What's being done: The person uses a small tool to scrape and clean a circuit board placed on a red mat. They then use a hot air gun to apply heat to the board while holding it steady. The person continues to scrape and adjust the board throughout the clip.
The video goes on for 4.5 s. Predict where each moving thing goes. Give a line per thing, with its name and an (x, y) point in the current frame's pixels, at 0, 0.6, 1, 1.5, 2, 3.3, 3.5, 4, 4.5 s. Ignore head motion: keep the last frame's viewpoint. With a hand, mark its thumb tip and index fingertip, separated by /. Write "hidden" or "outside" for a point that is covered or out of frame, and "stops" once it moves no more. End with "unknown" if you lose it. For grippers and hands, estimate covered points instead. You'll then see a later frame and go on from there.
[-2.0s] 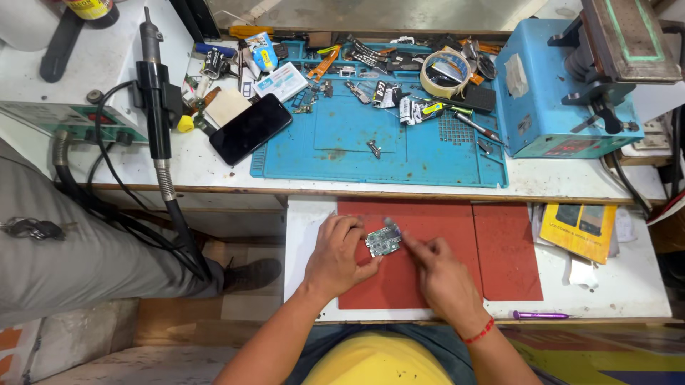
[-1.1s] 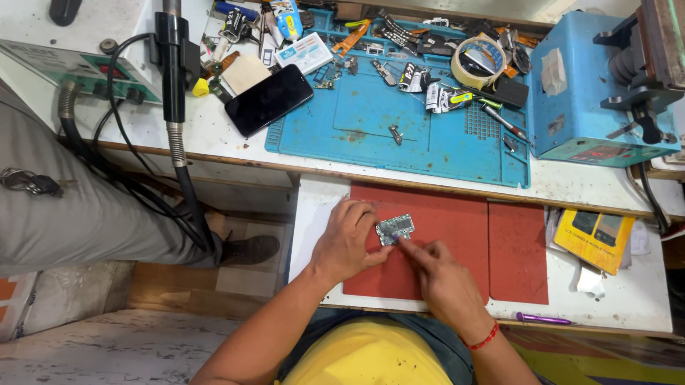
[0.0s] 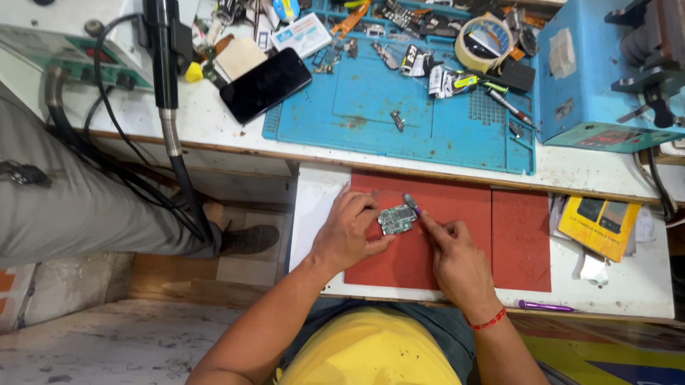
purple toothbrush: (417, 211) (405, 234) (441, 209) (422, 213) (405, 221) (393, 234) (409, 224) (393, 242) (388, 252)
small green circuit board: (397, 220) (408, 219) (423, 216) (405, 221) (386, 225) (394, 223) (396, 224) (392, 225) (388, 226)
left hand: (388, 238)/(378, 215) (400, 239)/(392, 214) (410, 237)/(399, 214) (395, 244)/(384, 216) (375, 249)/(365, 220) (384, 245)/(372, 215) (387, 246)/(375, 218) (382, 248)/(370, 215) (380, 255)/(364, 213)
right hand: (436, 244)/(421, 217) (435, 260)/(413, 231) (456, 241)/(441, 215) (445, 248)/(427, 219) (427, 259)/(408, 227) (424, 264)/(399, 233) (438, 265)/(414, 230) (425, 279)/(400, 246) (424, 287)/(398, 248)

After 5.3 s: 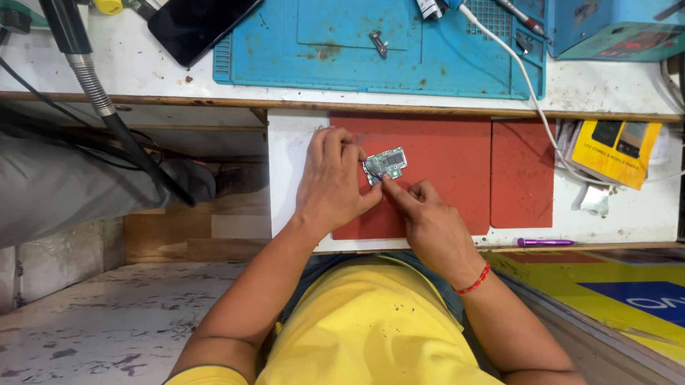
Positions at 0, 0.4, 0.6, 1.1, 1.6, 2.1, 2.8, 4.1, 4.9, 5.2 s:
purple toothbrush: (381, 178) (397, 164) (407, 154) (407, 156) (401, 153) (397, 156) (388, 172) (400, 155) (378, 174) (378, 172)
small green circuit board: (384, 165) (382, 165) (382, 168) (381, 168) (378, 167) (371, 169) (371, 169) (377, 166) stops
right hand: (415, 205)/(392, 174) (424, 201)/(399, 169) (425, 189)/(409, 160) (431, 189)/(411, 161) (427, 188)/(403, 156) (423, 191)/(402, 160) (419, 204)/(395, 172) (427, 192)/(404, 163) (410, 204)/(384, 174) (412, 204)/(385, 172)

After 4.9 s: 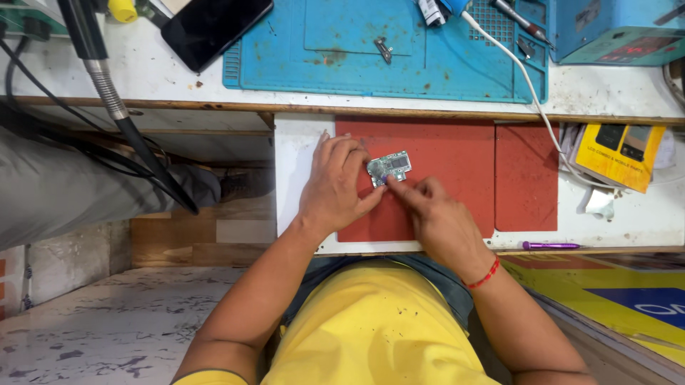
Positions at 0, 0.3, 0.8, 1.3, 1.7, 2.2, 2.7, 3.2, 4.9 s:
purple toothbrush: (386, 178) (385, 175) (381, 175) (384, 181) (401, 166) (398, 167) (401, 165) outside (353, 199)
left hand: (381, 191)/(367, 157) (381, 189)/(365, 150) (379, 192)/(365, 156) (379, 190)/(368, 158) (381, 194)/(367, 162) (380, 193)/(364, 164) (380, 194)/(364, 162) (517, 265)/(515, 283) (423, 254)/(408, 246)
right hand: (417, 206)/(392, 178) (419, 206)/(392, 176) (411, 204)/(386, 174) (418, 210)/(391, 183) (430, 201)/(407, 170) (427, 203)/(404, 173) (429, 202)/(406, 172) (259, 372)/(225, 371) (389, 232)/(369, 207)

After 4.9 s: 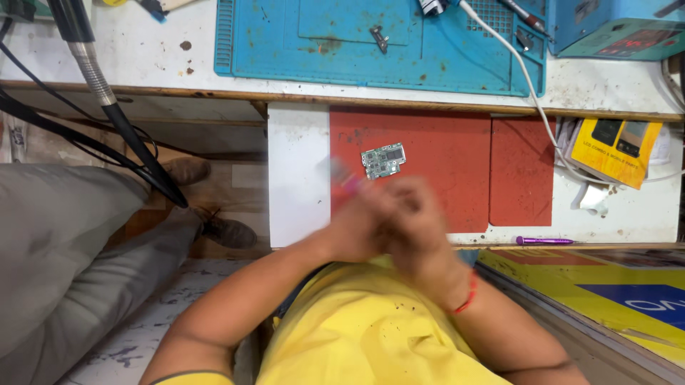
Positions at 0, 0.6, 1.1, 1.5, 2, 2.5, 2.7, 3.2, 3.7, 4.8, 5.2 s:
purple toothbrush: (352, 185) (399, 162) (399, 154) (376, 180) (375, 181) (372, 171) (367, 181) (379, 180) (391, 172) (391, 168) (384, 171)
left hand: (419, 241)/(405, 234) (375, 184)/(360, 149) (373, 187)/(359, 151) (370, 187)/(357, 151) (367, 188)/(354, 155) (363, 187)/(352, 152) (364, 189)/(354, 147) (368, 186)/(358, 156) (368, 187)/(356, 155) (366, 190)/(349, 162) (365, 190)/(349, 162)
right hand: (386, 218)/(367, 192) (424, 199)/(398, 169) (420, 192)/(398, 163) (419, 202)/(391, 171) (422, 210)/(391, 175) (402, 199)/(379, 168) (410, 207)/(379, 175) (407, 205)/(388, 177) (414, 204)/(395, 175) (420, 198)/(396, 169) (409, 202)/(387, 172)

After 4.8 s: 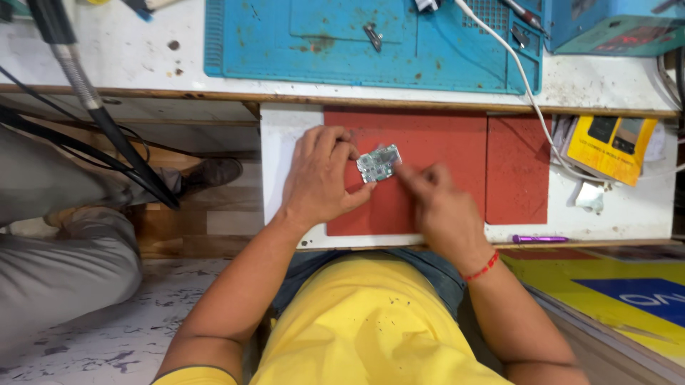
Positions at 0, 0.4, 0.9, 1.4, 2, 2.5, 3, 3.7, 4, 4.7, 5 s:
purple toothbrush: (393, 164) (386, 167) (386, 166) (391, 162) (391, 162) (385, 171) (380, 173) (405, 153) (386, 164) (387, 157) (377, 165)
small green circuit board: (378, 164) (378, 163) (377, 164) (377, 164) (377, 163) (377, 164) (377, 163) (372, 162) (370, 164) (363, 169) (363, 167)
left hand: (368, 186)/(351, 158) (367, 187)/(352, 159) (367, 186)/(351, 160) (366, 185)/(351, 159) (366, 185)/(350, 159) (367, 185)/(351, 156) (366, 185)/(351, 159) (362, 184)/(347, 157) (359, 186)/(344, 157) (351, 191)/(337, 165) (352, 191)/(337, 163)
right hand: (421, 193)/(398, 165) (411, 197)/(389, 168) (412, 198)/(388, 170) (413, 198)/(390, 170) (411, 190)/(393, 164) (415, 197)/(391, 166) (412, 196)/(390, 168) (418, 188)/(402, 159) (406, 195)/(388, 168) (404, 200)/(383, 169) (403, 200)/(380, 168)

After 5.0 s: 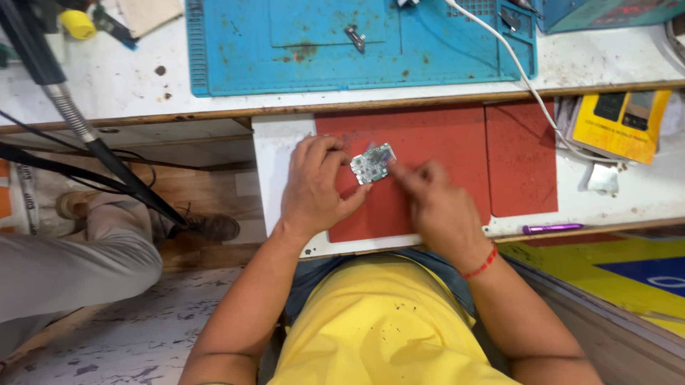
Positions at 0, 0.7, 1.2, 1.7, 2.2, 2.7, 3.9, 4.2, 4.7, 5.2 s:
purple toothbrush: (386, 160) (394, 153) (400, 151) (398, 152) (365, 161) (379, 158) (366, 174) (376, 166) stops
right hand: (415, 192)/(390, 163) (419, 197)/(391, 164) (421, 194)/(396, 164) (421, 194)/(393, 165) (400, 194)/(371, 167) (402, 194)/(378, 169) (400, 193)/(375, 166) (406, 193)/(382, 166) stops

